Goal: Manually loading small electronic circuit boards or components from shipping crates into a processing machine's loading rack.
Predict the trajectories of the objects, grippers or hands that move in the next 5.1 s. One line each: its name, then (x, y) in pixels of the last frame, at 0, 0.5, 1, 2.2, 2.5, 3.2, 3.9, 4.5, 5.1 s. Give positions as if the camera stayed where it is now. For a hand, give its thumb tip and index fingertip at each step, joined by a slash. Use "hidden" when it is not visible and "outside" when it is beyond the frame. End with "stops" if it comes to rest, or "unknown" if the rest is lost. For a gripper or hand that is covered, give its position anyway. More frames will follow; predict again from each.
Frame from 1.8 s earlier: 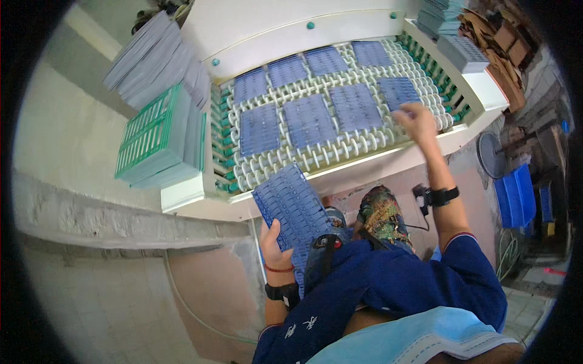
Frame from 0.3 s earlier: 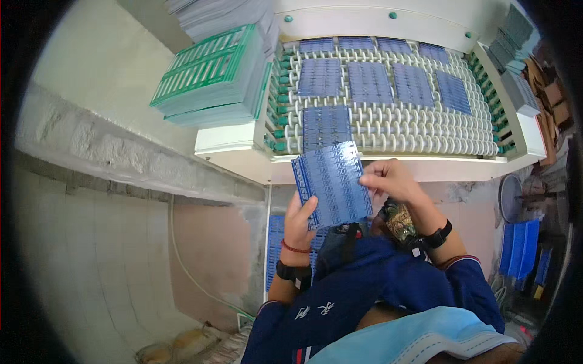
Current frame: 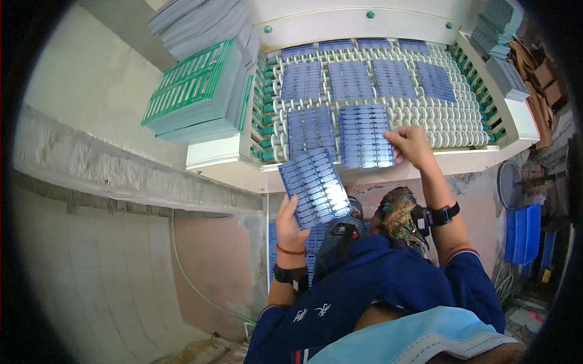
stack of blue circuit boards: (314, 188) (327, 186) (320, 191) (323, 188) (321, 191) (318, 196) (313, 192) (333, 189) (339, 179)
blue circuit board: (366, 136) (372, 124) (369, 114) (362, 88) stops
blue circuit board: hidden (424, 121) (409, 88) stops
blue circuit board: hidden hidden hidden (326, 186) (322, 189) (314, 129) stops
blue circuit board: hidden hidden hidden hidden hidden (322, 191) (372, 135) (370, 119) (360, 70)
blue circuit board: hidden hidden hidden hidden hidden hidden (416, 130) (427, 94) (427, 94)
left hand: (298, 199)/(305, 183) (306, 201)/(311, 184) (302, 205)/(307, 188) (305, 198)/(310, 183) (303, 201)/(308, 187) (298, 207)/(305, 191) (292, 202)/(302, 189) (310, 200)/(318, 185) (308, 190)/(323, 177)
right hand: (390, 137)/(390, 144) (416, 132)/(419, 125) (366, 155)/(376, 136) (355, 188)/(357, 185) (354, 193)/(357, 197) (342, 156)/(343, 162) (433, 133)/(435, 137) (362, 154)/(369, 136) (455, 134)/(451, 137)

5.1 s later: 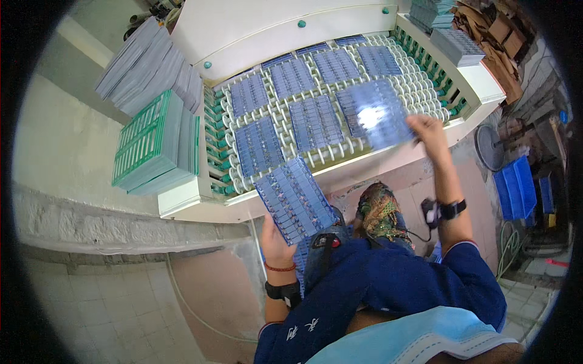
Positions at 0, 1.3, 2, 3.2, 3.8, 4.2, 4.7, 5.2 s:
stack of blue circuit boards: (294, 199) (269, 188) (262, 164) (254, 123) stops
blue circuit board: (382, 114) (366, 44) stops
blue circuit board: hidden (318, 162) (321, 149) (312, 103) stops
stack of small green circuit boards: hidden hidden hidden outside outside outside (452, 39) (311, 165)
left hand: (271, 214)/(283, 198) (261, 192)/(249, 181) (280, 171)/(262, 155) (261, 171)/(238, 164) (262, 172)/(245, 165) (262, 174)/(247, 167) (275, 169)/(277, 147) (289, 171)/(306, 155)
right hand: (410, 121)/(408, 124) (352, 164)/(353, 169) (331, 184)/(328, 160) outside outside outside (476, 59)/(466, 60) (337, 176)/(339, 168)

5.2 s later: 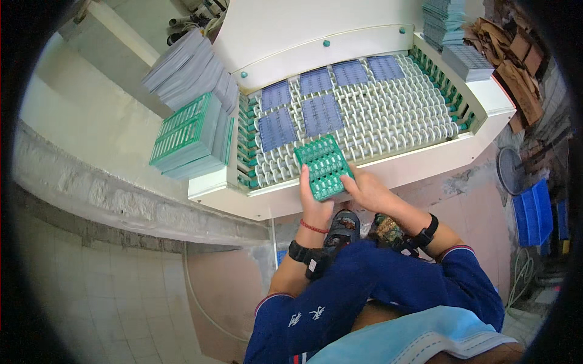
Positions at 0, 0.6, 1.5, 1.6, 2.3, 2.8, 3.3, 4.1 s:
stack of small green circuit boards: (323, 167) (319, 181) (313, 178) (312, 181) (293, 215) (288, 229) (295, 212) (305, 204)
small green circuit board: hidden (307, 165) (336, 88) stops
small green circuit board: hidden hidden (387, 89) (404, 91) (363, 62) stops
small green circuit board: hidden hidden hidden hidden (275, 173) (257, 120) stops
small green circuit board: hidden hidden hidden hidden hidden hidden (309, 142) (293, 106)
left hand: (304, 170)/(320, 158) (311, 191)/(313, 175) (298, 188)/(308, 174) (300, 192)/(308, 177) (285, 222)/(290, 208) (279, 239)/(283, 225) (284, 219)/(291, 203) (297, 210)/(302, 199)
right hand: (345, 178)/(350, 173) (349, 169)/(352, 174) (406, 102)/(408, 106) (418, 101)/(423, 100) (323, 177)/(329, 182) (308, 189)/(313, 193) (342, 149)/(347, 151) (405, 111)/(408, 118)

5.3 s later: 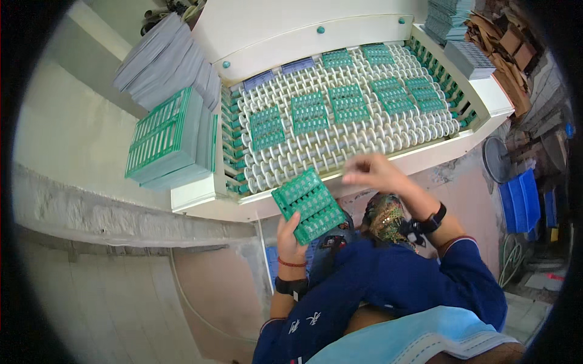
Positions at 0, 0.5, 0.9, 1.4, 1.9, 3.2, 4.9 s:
stack of small green circuit boards: (309, 205) (291, 226) (290, 237) (306, 213) (307, 211) (302, 217) (292, 237)
small green circuit board: hidden (330, 152) (278, 167) (276, 155) stops
small green circuit board: hidden hidden hidden hidden (364, 128) (343, 104) (343, 104)
left hand: (298, 216)/(298, 199) (276, 239)/(282, 218) (275, 250)/(283, 231) (295, 223)/(299, 207) (292, 218)/(299, 204) (290, 225)/(293, 211) (277, 253)/(284, 231)
right hand: (347, 182)/(350, 176) (351, 162)/(356, 172) (304, 166)/(308, 176) (341, 180)/(342, 179) (385, 125)/(387, 130) (361, 142)/(364, 128) (310, 170)/(311, 174)

